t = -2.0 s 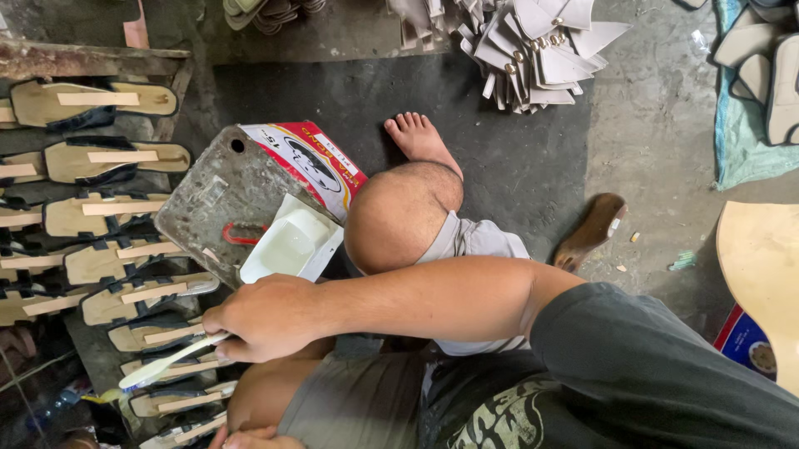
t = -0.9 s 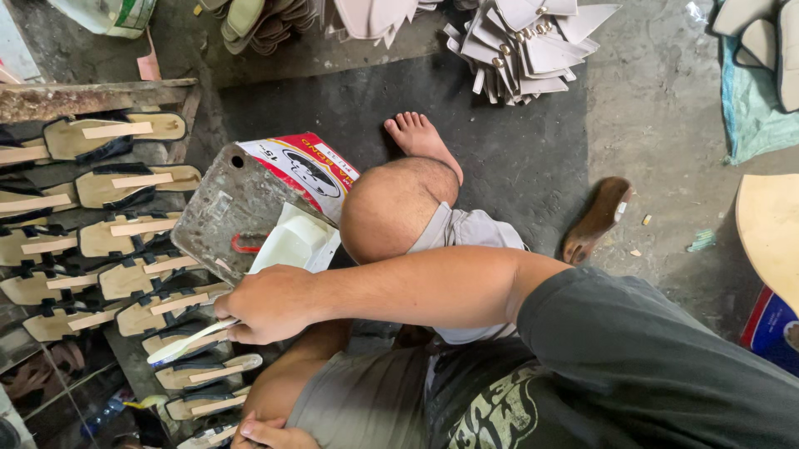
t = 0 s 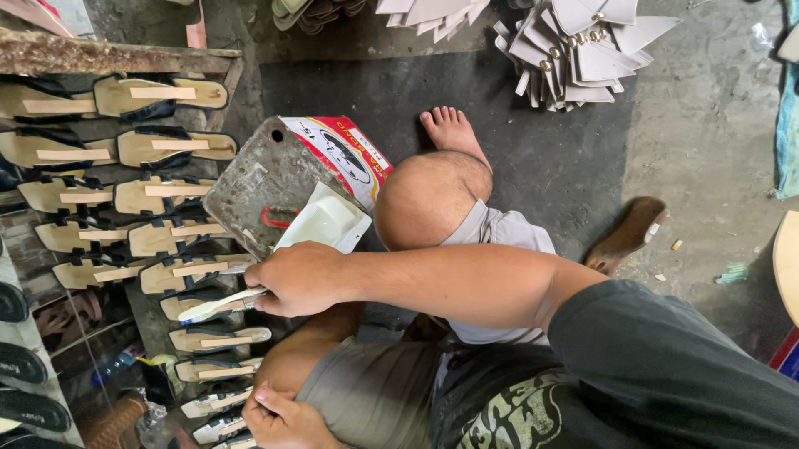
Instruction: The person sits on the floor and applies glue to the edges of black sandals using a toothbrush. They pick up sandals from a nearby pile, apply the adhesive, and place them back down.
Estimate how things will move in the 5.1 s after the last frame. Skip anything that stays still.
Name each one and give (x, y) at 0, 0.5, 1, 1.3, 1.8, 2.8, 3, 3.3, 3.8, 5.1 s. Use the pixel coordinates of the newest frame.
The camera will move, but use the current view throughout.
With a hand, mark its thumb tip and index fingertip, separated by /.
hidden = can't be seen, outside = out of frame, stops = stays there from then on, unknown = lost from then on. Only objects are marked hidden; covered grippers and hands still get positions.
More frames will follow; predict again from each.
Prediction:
white and blue toothbrush: (240, 297) (241, 296) (239, 297) (242, 296) (241, 299) (250, 292) (248, 292) (246, 291) (240, 273) (235, 277)
left hand: (257, 387)/(268, 386) (259, 389)/(269, 385) (254, 394)/(264, 383) (250, 395)/(269, 385) (249, 403)/(269, 391) (264, 390)/(280, 382) (254, 375)/(270, 366) (252, 354)/(266, 345) (287, 370)/(295, 363) (297, 366)/(296, 361)
right hand: (261, 310)/(260, 290) (264, 308)/(264, 291) (263, 308)/(269, 292) (263, 308)/(270, 291) (260, 311)/(265, 294) (271, 303)/(272, 287) (268, 305)/(270, 289) (265, 307)/(269, 287) (263, 287)/(268, 273) (261, 288)/(257, 271)

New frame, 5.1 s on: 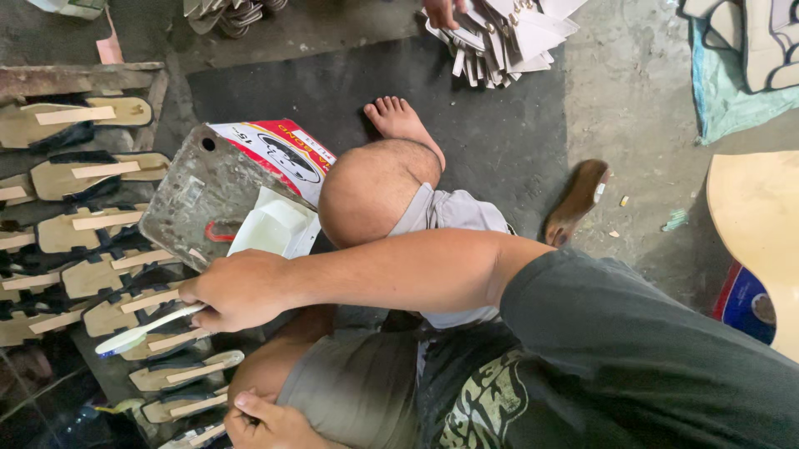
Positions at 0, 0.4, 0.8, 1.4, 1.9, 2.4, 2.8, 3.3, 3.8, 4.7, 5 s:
white and blue toothbrush: (169, 319) (173, 318) (169, 313) (169, 315) (168, 317) (155, 317) (184, 348) (300, 285) (333, 264) (334, 259) (327, 265)
bunch of beige bow-shaped sandal uppers: hidden hidden hidden hidden hidden hidden hidden (536, 10) (523, 31) (534, 122) (526, 145)
left hand: (254, 400)/(254, 394) (249, 400)/(247, 395) (250, 402)/(245, 397) (249, 396)/(240, 393) (244, 392)/(231, 390) (251, 384)/(234, 379) (272, 332)/(251, 317) (341, 274)/(324, 264) (358, 249)/(340, 250) (357, 245)/(339, 248) (354, 250)/(332, 250)
right hand: (199, 326)/(194, 309) (202, 326)/(198, 310) (200, 321)/(197, 303) (201, 323)/(194, 307) (200, 323)/(197, 308) (189, 315)/(181, 303) (212, 356)/(206, 340) (443, 29)/(447, 19) (494, 59)/(519, 35) (514, 140)/(523, 136) (514, 138)/(515, 146)

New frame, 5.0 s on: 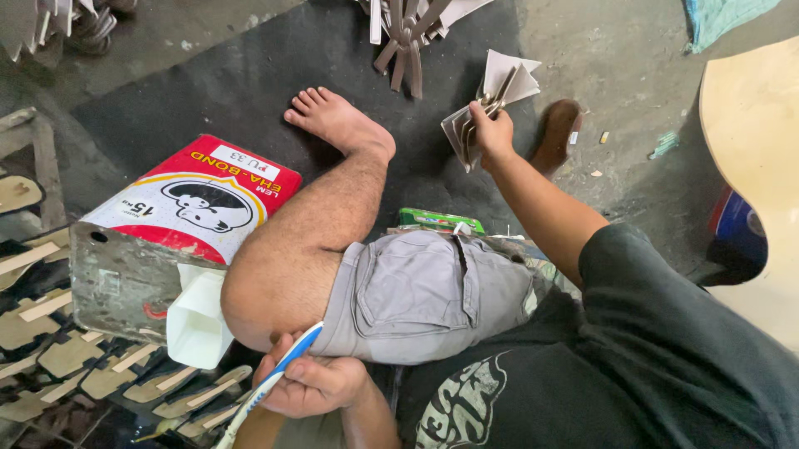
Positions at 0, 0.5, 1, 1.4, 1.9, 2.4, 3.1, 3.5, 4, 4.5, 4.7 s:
white and blue toothbrush: (262, 390) (253, 406) (255, 406) (251, 408) (250, 411) (254, 406) (241, 403) outside outside outside outside
bunch of beige bow-shaped sandal uppers: (491, 107) (500, 114) (495, 105) (497, 117) (489, 119) (489, 113) (491, 104) (496, 125) stops
left hand: (287, 366)/(270, 358) (288, 367)/(269, 359) (292, 367)/(276, 356) (288, 367)/(270, 357) (291, 364)/(274, 353) (288, 365)/(275, 355) (283, 356)/(267, 345) outside outside (230, 414)/(228, 390) (230, 401)/(236, 380)
right hand: (476, 100)/(480, 105) (497, 115)/(503, 122) (473, 109)/(501, 104) (489, 114)/(499, 119) (484, 121)/(490, 131) (463, 108)/(492, 118) (478, 106)/(514, 107) (341, 220)/(340, 202) outside outside outside

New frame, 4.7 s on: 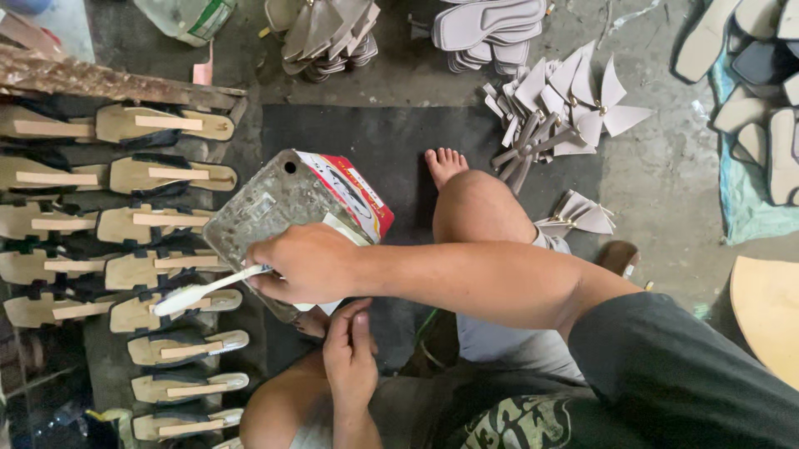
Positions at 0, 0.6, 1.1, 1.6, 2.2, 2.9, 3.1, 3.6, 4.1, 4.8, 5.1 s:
white and blue toothbrush: (231, 279) (230, 283) (254, 280) (262, 277) (303, 172) (257, 266) (248, 281) (239, 278) stops
left hand: (360, 316)/(367, 304) (355, 332)/(370, 339) outside outside (228, 373)/(230, 363) (180, 290)/(130, 289) (182, 283)/(128, 280) (174, 287)/(125, 282) stops
right hand: (260, 286)/(256, 272) (257, 289)/(247, 275) (272, 297)/(274, 285) (294, 288)/(289, 269) (301, 182)/(304, 163) (275, 273)/(274, 258) (274, 288)/(274, 273) (258, 287)/(256, 274) (256, 286)/(258, 266) stops

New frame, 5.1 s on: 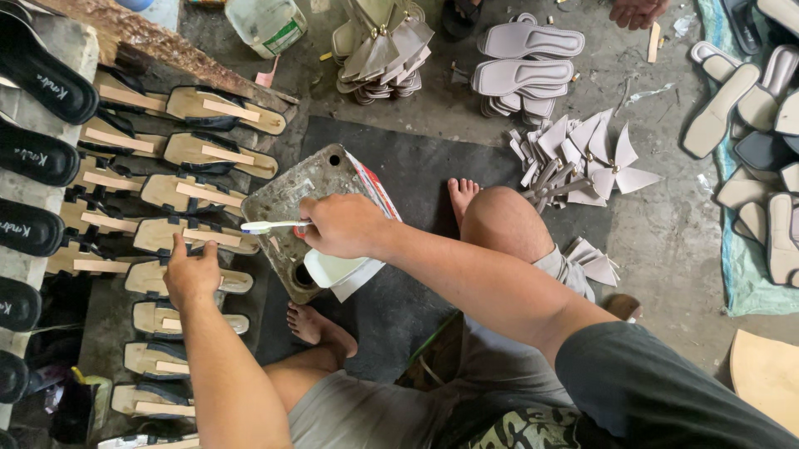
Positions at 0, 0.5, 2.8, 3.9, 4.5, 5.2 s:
white and blue toothbrush: (292, 223) (267, 202) (406, 272) (408, 273) (414, 270) (420, 270)
bunch of beige bow-shaped sandal uppers: (614, 165) (614, 165) hidden (653, 229) (669, 246) (660, 255)
single beige bow-shaped sandal upper: hidden hidden hidden (612, 193) (577, 227) (577, 227)
left hand: (215, 244)/(174, 233) (205, 243)/(220, 244) (406, 274)/(409, 255) (404, 276)/(402, 260) (411, 273)/(408, 258) (419, 273)/(416, 256)
right hand: (307, 233)/(310, 220) (297, 223)/(279, 192) unknown

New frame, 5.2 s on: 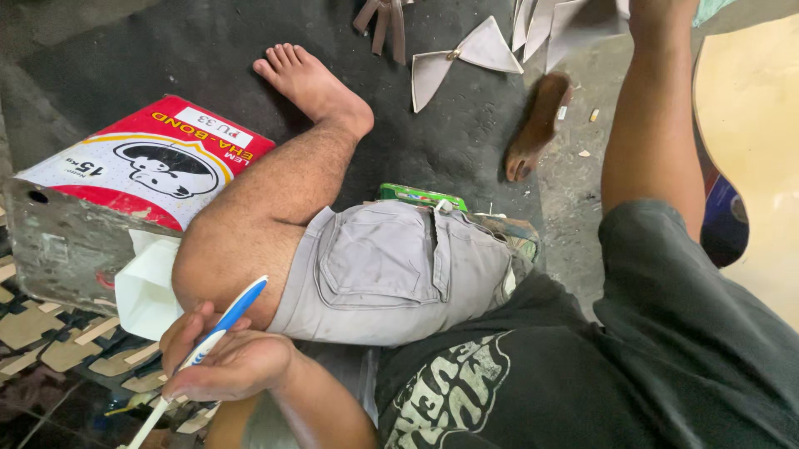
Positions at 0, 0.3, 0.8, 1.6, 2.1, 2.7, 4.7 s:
bunch of beige bow-shaped sandal uppers: (597, 29) (593, 38) (603, 43) (570, 20) (582, 4) (518, 55) (470, 104)

